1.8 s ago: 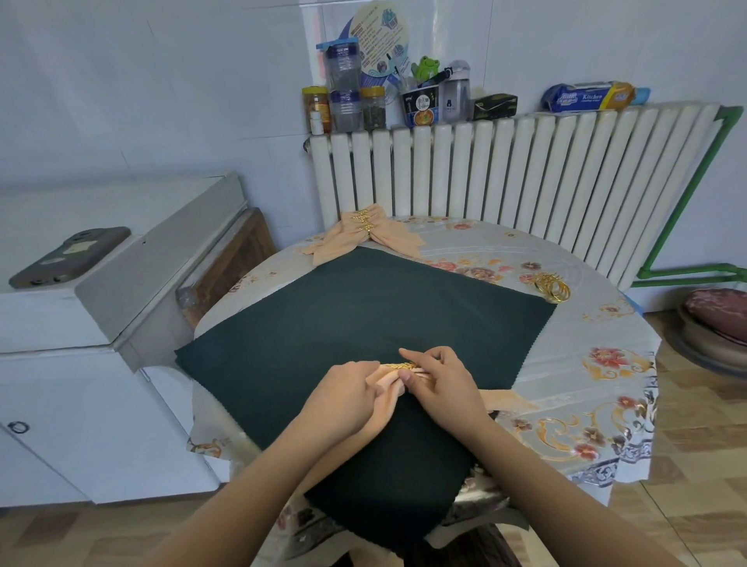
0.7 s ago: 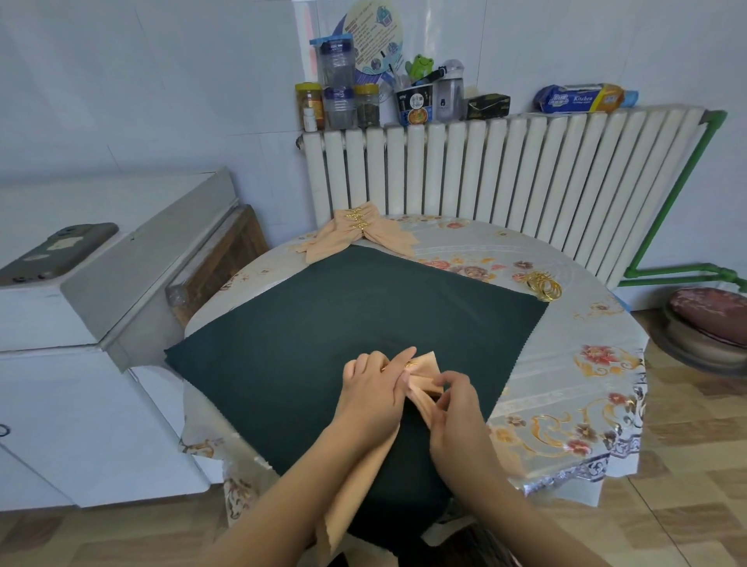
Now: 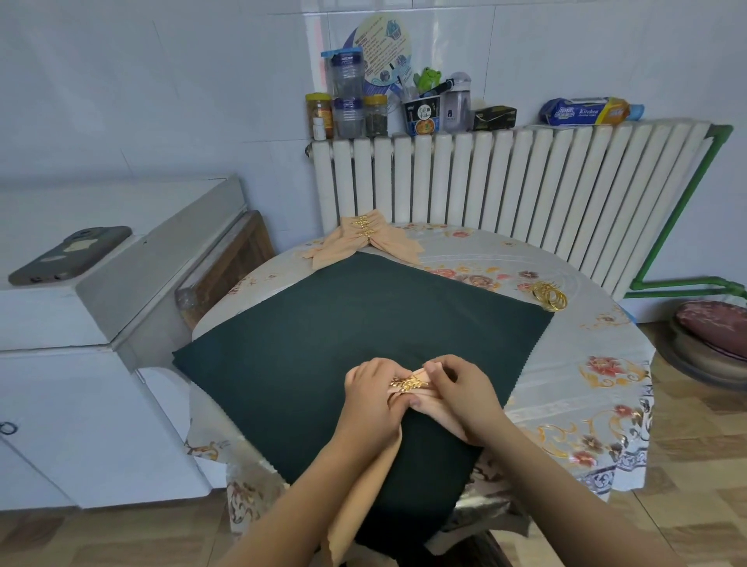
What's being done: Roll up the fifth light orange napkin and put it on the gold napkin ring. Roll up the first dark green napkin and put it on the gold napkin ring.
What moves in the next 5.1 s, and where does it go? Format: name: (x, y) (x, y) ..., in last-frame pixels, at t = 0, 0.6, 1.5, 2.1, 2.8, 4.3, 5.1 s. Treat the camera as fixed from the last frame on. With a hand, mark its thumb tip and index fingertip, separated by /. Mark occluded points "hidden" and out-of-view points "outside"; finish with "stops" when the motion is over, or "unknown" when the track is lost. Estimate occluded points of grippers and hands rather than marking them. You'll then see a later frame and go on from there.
light orange napkin: (411, 397) (391, 400) (367, 252) (364, 250) (361, 242) (358, 247) (358, 247)
gold leaf napkin ring: (406, 383) (403, 382) (376, 233) (367, 237) stops
dark green napkin: (368, 345) (368, 345) (368, 345) (368, 345) (368, 345) (382, 368) (380, 377)
left hand: (413, 391)/(411, 381) (355, 370)/(357, 373) (369, 240)/(354, 225) (358, 248)/(349, 228) (366, 256)/(360, 235) (355, 447)/(348, 424) (346, 392)/(336, 397)
right hand: (430, 363)/(423, 371) (436, 364)/(430, 372) (407, 231)/(407, 232) (376, 243)/(390, 231) (383, 260)/(388, 238) (415, 420)/(426, 422) (425, 440)/(424, 419)

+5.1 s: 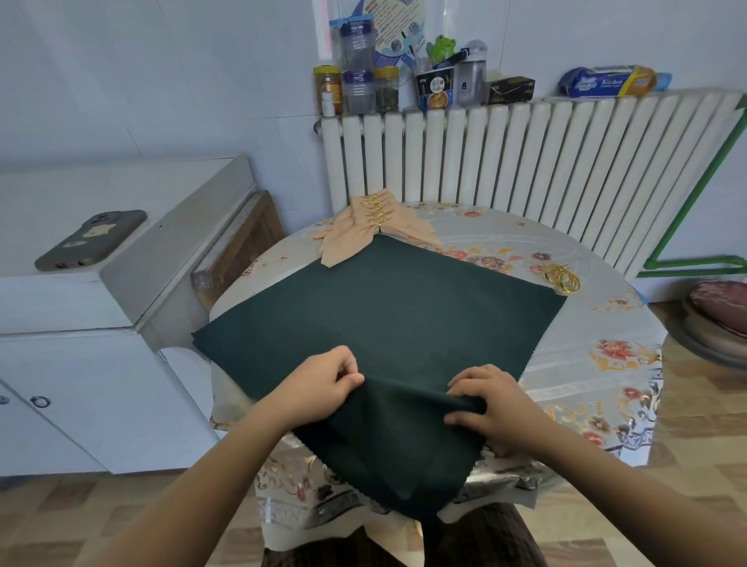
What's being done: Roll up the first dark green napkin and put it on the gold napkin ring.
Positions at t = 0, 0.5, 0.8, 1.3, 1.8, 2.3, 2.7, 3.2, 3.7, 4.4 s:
dark green napkin: (391, 357) (394, 360) (388, 394) (388, 399) (384, 405) (385, 405) (400, 414) (410, 409) (399, 402) (399, 401)
left hand: (361, 374)/(352, 378) (348, 349)/(333, 367) (349, 352)/(326, 369) (367, 354)/(367, 339) (331, 298)/(322, 304) (333, 285)/(325, 280) (361, 282)/(356, 278) (388, 274)/(379, 270) (393, 263)/(392, 262) (392, 266)/(395, 259)
right hand: (438, 419)/(437, 399) (461, 339)/(479, 362) (449, 328)/(468, 347) (391, 367)/(383, 342) (375, 284)/(384, 282) (385, 280)/(409, 274) (423, 286)/(436, 288) (445, 283)/(452, 287) (418, 264)/(422, 264) (411, 264)/(413, 263)

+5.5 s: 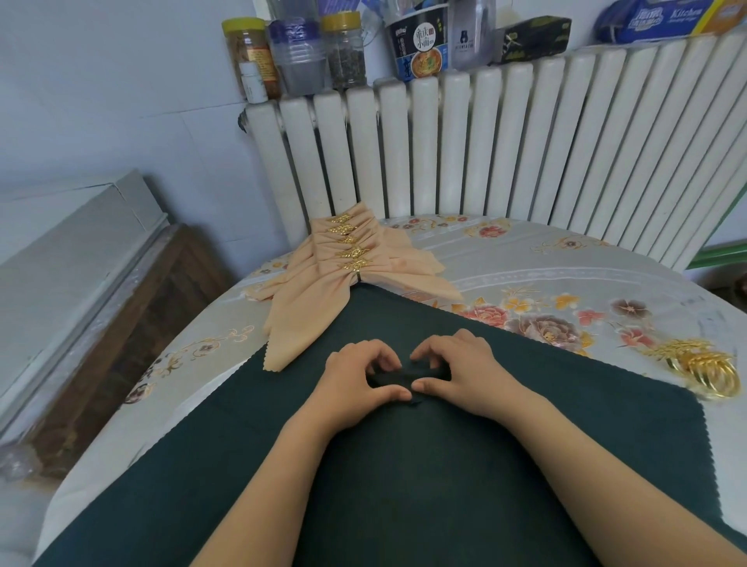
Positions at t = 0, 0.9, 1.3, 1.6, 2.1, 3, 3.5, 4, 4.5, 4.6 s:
dark green napkin: (414, 491) (420, 550) (418, 553) outside outside outside outside outside outside outside
left hand: (413, 394)/(401, 372) (404, 428)/(407, 435) (413, 431)/(399, 399) (406, 445)/(402, 441) (403, 472)/(400, 489) outside (414, 565)/(387, 512) outside outside/(430, 548) outside
right hand: (407, 379)/(410, 356) (419, 415)/(433, 421) (419, 412)/(421, 386) (428, 438)/(432, 423) (439, 466)/(451, 488) (469, 561)/(478, 536) (474, 545)/(475, 471) outside outside/(471, 554) outside

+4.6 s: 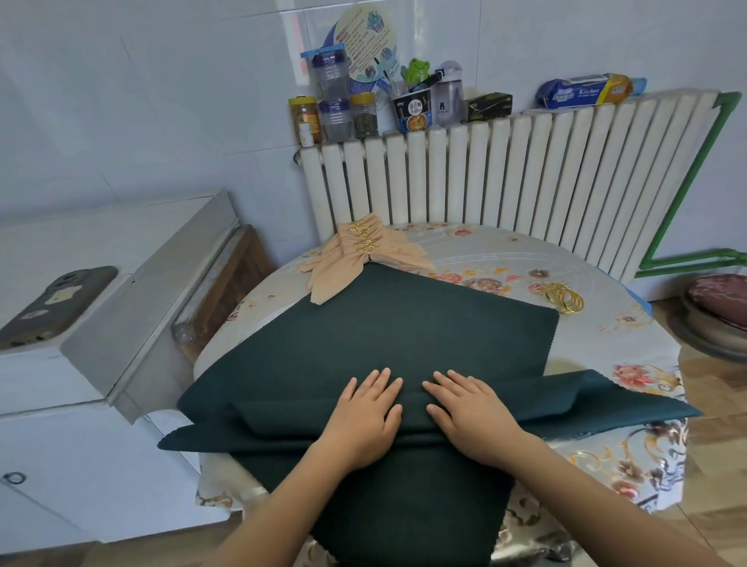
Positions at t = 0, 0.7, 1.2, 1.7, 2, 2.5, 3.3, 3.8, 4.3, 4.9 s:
dark green napkin: (414, 419) (396, 423) (354, 428) (356, 431) (360, 441) (382, 454) (408, 441) (433, 439) (432, 460) (414, 469)
left hand: (398, 398)/(399, 369) (385, 418)/(393, 385) (342, 430)/(325, 404) (348, 429)/(336, 424) (346, 446)/(358, 433) (385, 480)/(368, 412) (397, 446)/(393, 403) (398, 450)/(394, 403) (386, 399)/(386, 431) (407, 421)/(387, 440)
right hand: (423, 396)/(421, 370) (400, 414)/(390, 404) (354, 429)/(355, 406) (356, 430)/(353, 404) (365, 425)/(363, 426) (369, 444)/(397, 446) (424, 450)/(424, 431) (437, 413)/(468, 403) (417, 397)/(418, 400) (409, 460)/(423, 438)

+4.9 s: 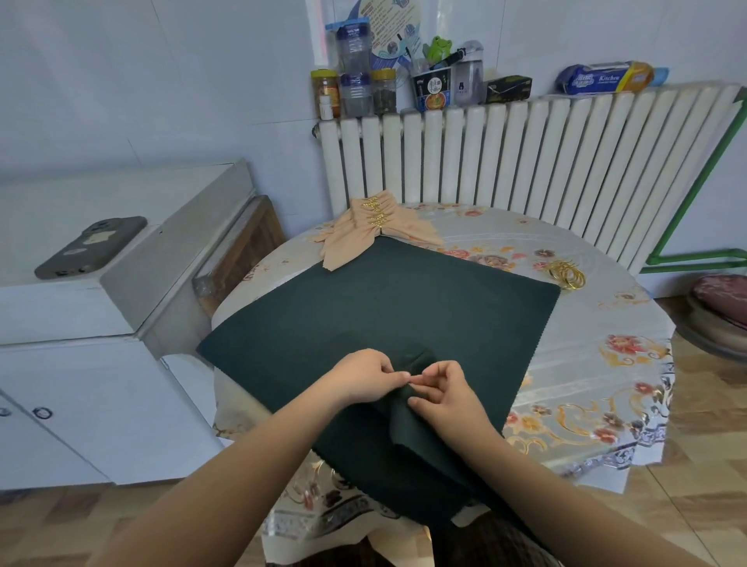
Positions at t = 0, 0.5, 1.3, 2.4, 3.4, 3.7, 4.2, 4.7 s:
dark green napkin: (414, 409) (403, 414) (397, 409) (399, 399) (413, 370) (410, 377) (410, 371) (413, 363)
left hand: (410, 368)/(390, 384) (395, 381)/(382, 387) (377, 411)/(377, 390) (396, 404)/(402, 355) (409, 369)/(408, 326) (404, 368)/(410, 344) (402, 367)/(411, 353) (405, 360)/(414, 346)
right hand: (411, 401)/(424, 381) (379, 413)/(397, 396) (412, 387)/(410, 363) (403, 418)/(402, 393) (424, 362)/(410, 363) (413, 382)/(409, 365) (417, 366)/(418, 370) (421, 359)/(416, 359)

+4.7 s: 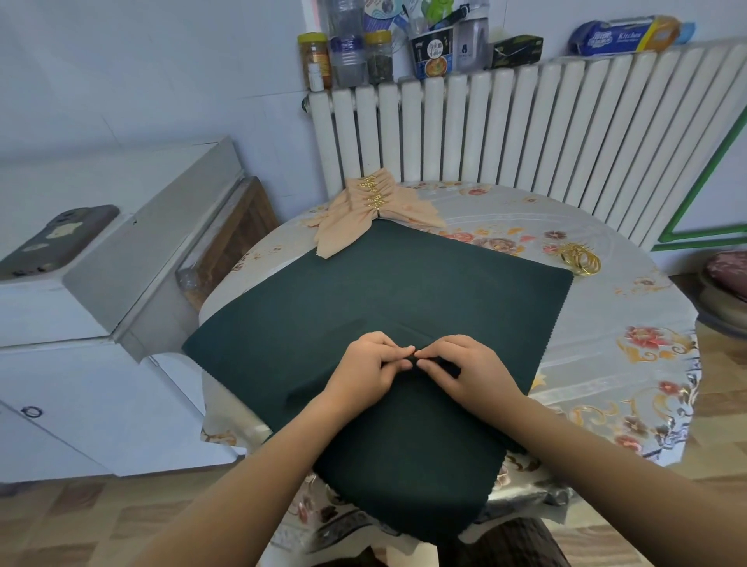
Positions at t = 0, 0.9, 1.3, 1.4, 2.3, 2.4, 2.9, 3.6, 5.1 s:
dark green napkin: (414, 362) (474, 288) (475, 291) (476, 291) (422, 303) (425, 309) (443, 349) (442, 365) (454, 372)
gold leaf napkin ring: hidden (584, 254) (591, 260) (591, 260) (544, 320) (536, 319) (517, 355) (474, 357) (462, 363)
left hand: (405, 359)/(415, 343) (462, 289)/(468, 277) (464, 294)/(470, 281) (464, 296)/(470, 282) (407, 308)/(410, 293) (410, 317)/(414, 299) (416, 352)/(433, 329) (435, 358)/(443, 336) (445, 383)/(463, 354)
right hand: (423, 359)/(417, 358) (569, 261)/(596, 249) (577, 252)/(608, 245) (574, 253)/(599, 249) (535, 328)/(544, 308) (528, 328)/(536, 304) (504, 367)/(498, 350) (462, 369)/(468, 332) (459, 387)/(462, 349)

